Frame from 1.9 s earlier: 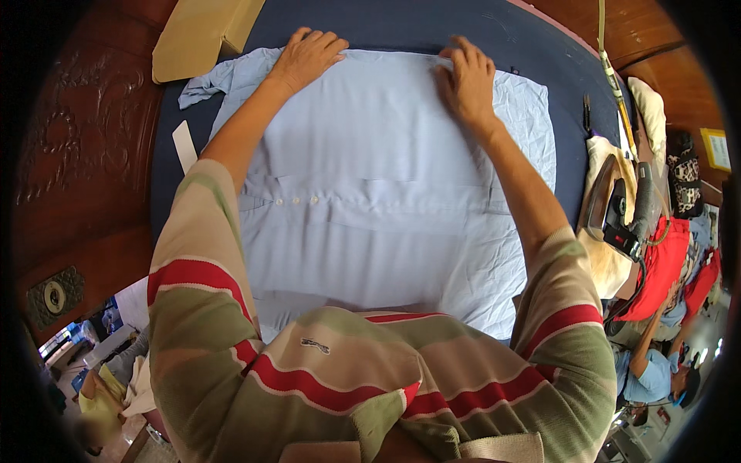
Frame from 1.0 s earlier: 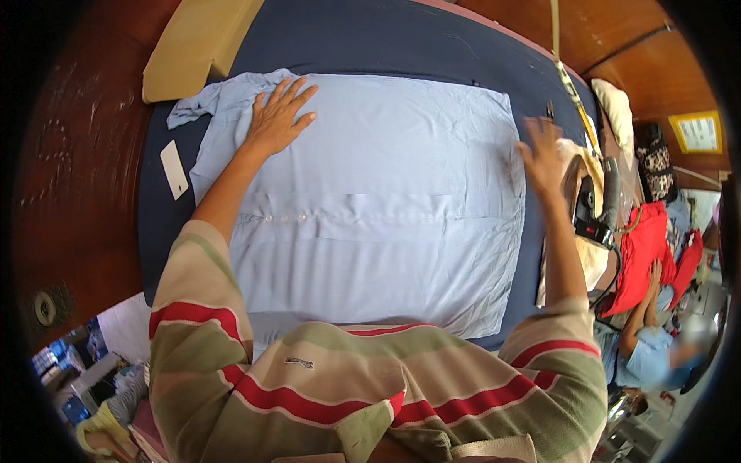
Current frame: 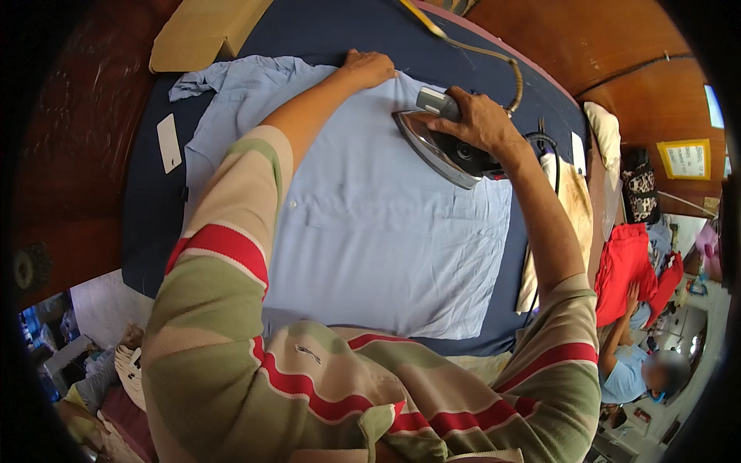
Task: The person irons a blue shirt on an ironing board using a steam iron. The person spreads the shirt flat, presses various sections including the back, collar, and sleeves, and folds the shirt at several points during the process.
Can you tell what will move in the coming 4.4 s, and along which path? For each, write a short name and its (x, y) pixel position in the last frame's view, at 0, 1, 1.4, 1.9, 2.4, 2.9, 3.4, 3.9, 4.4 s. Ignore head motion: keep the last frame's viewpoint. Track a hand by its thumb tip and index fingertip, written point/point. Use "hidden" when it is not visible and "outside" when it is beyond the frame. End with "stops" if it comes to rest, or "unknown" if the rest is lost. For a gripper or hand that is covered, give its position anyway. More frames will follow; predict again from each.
steam iron with hose: (449, 146) (424, 97) (420, 100) (425, 98) (412, 97) (381, 119) (392, 104) (390, 84) (367, 82)
light blue buttoned shirt: (359, 204) (355, 174) (355, 174) (355, 174) (355, 174) (344, 195) stops
left hand: (395, 74)/(383, 74) outside outside outside (342, 56)/(345, 41) (338, 83)/(334, 74) (348, 73)/(335, 72) (315, 69)/(304, 72) (318, 63)/(314, 60)
right hand: (436, 119)/(450, 101) (429, 101)/(449, 90) (429, 110)/(444, 89) (433, 113)/(445, 91) (419, 110)/(430, 91) (380, 127)/(398, 111) (388, 87)/(413, 84) (376, 61)/(402, 59) (353, 61)/(377, 56)

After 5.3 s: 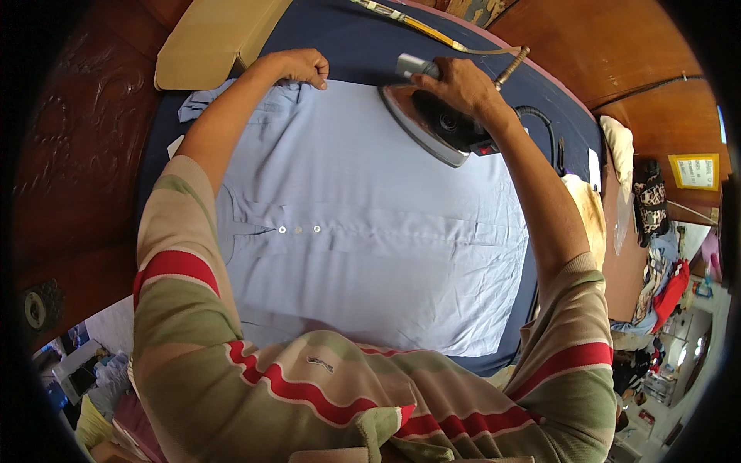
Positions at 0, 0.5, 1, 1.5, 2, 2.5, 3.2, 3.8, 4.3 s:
steam iron with hose: (439, 119) (421, 119) (539, 164) (521, 156) (481, 199) (512, 208) (539, 162) (455, 213) (375, 154)
left hand: (322, 87)/(315, 82) (362, 92)/(359, 71) (336, 109)/(330, 80) (334, 106)/(330, 76) (328, 106)/(325, 77) unknown
right hand: (414, 78)/(434, 75) (390, 83)/(409, 67) (542, 123)/(551, 126) (516, 119)/(522, 109) (476, 194)/(485, 170) (518, 211)/(525, 187) (541, 120)/(551, 124) (456, 221)/(466, 190) (340, 122)/(364, 104)

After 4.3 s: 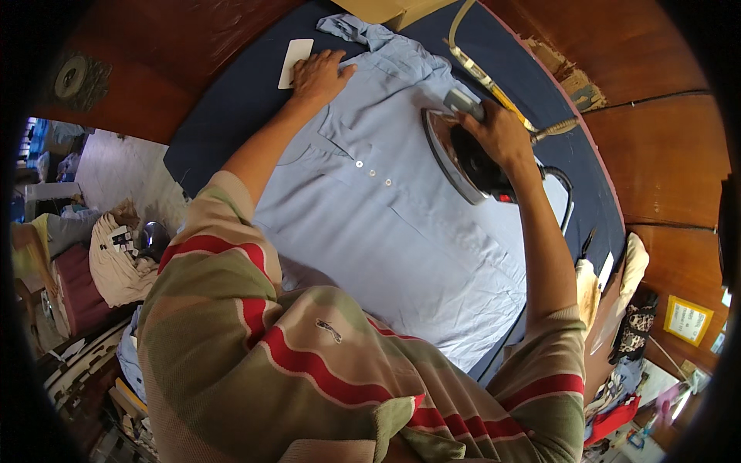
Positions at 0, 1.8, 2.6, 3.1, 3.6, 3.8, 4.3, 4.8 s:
steam iron with hose: (469, 154) (367, 93) (346, 95) (357, 78) (393, 129) (388, 135) (508, 230) (532, 259)
light blue buttoned shirt: (405, 206) (416, 207) (418, 206) (424, 214) (421, 216) (412, 212) stops
left hand: (354, 67)/(343, 52) (304, 79)/(304, 75) (268, 156)/(259, 158) (260, 154)/(254, 161) (259, 155)/(253, 158) (280, 135)/(275, 123) (333, 121)/(332, 95) (330, 120)/(331, 94)
right hand: (461, 114)/(480, 114) (341, 53)/(367, 43) (316, 65)/(338, 49) (327, 40)/(350, 28) (364, 119)/(383, 98) (361, 121)/(379, 99) (506, 225)/(517, 206) (544, 254)/(553, 243)

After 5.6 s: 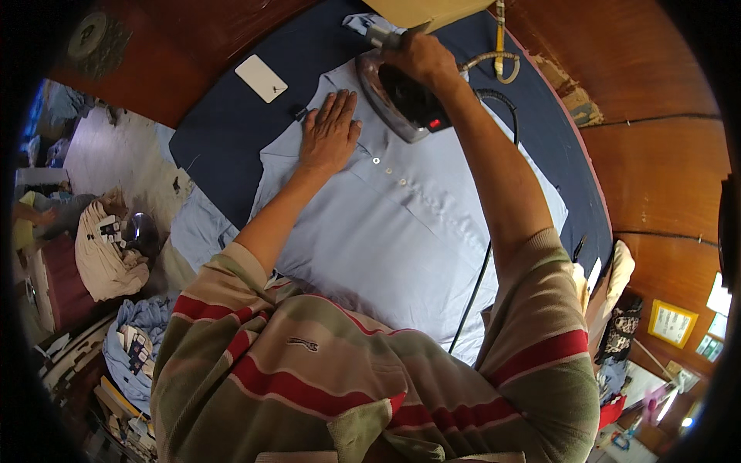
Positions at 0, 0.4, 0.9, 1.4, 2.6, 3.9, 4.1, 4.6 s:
steam iron with hose: (401, 93) (386, 83) (452, 230) (448, 238) (297, 216) (505, 341) (503, 341) (503, 325)
light blue buttoned shirt: (419, 208) (419, 208) (419, 208) (419, 208) (423, 215) (430, 235) stops
left hand: (356, 124)/(350, 95) (312, 110)/(307, 86) (364, 144)/(371, 117) (348, 127)/(360, 102) (252, 206)/(249, 208) unknown
right hand: (385, 58)/(404, 50) (360, 50)/(376, 39) (455, 209)/(471, 193) (454, 222)/(470, 206) (264, 194)/(278, 162) (525, 329)/(531, 322) (522, 329)/(528, 327) (514, 317)/(525, 305)

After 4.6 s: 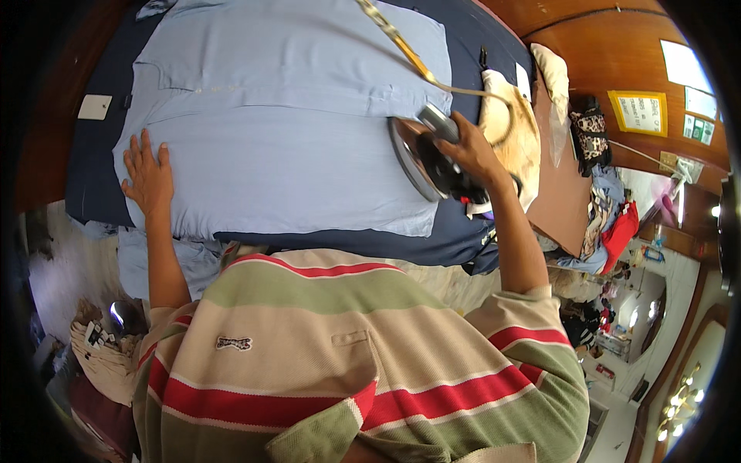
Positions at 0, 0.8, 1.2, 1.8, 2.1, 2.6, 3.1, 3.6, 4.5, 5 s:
steam iron with hose: (434, 159) (423, 200) (432, 191) (433, 179) (385, 161) (336, 214) (350, 180) (339, 220) (286, 212) (329, 181)
light blue buttoned shirt: (289, 104) (289, 104) (289, 104) (289, 104) (297, 150) (339, 126) (381, 156) (381, 156) (278, 111) (354, 116)
right hand: (438, 142)/(446, 126) (429, 188)/(439, 171) (437, 171)/(452, 162) (433, 159)/(442, 137) (365, 142)/(359, 113) (300, 213)/(295, 179) (320, 173)/(311, 141) (312, 216)/(303, 185) (251, 217)/(241, 183) (293, 180)/(292, 146)

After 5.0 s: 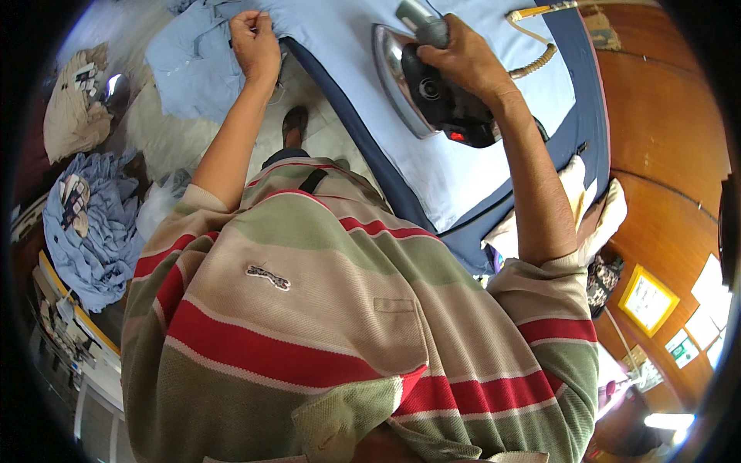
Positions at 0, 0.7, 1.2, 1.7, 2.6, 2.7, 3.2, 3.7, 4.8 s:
steam iron with hose: (428, 86) (484, 169) (475, 194) (486, 197) (427, 61) (388, 20) (439, 13) (481, 35) outside
light blue buttoned shirt: (486, 69) (438, 88) (438, 88) (438, 88) outside outside outside outside (428, 11)
left hand: (264, 13)/(258, 14) (397, 132)/(409, 98) (403, 145)/(423, 117) (405, 171)/(429, 150) outside outside outside outside (463, 66)/(464, 66)
right hand: (409, 52)/(427, 37) (498, 140)/(510, 133) (502, 171)/(508, 170) (509, 178)/(519, 173) (430, 51)/(444, 38) (390, 10)/outside outside/(466, 2) (499, 22)/(509, 23) outside

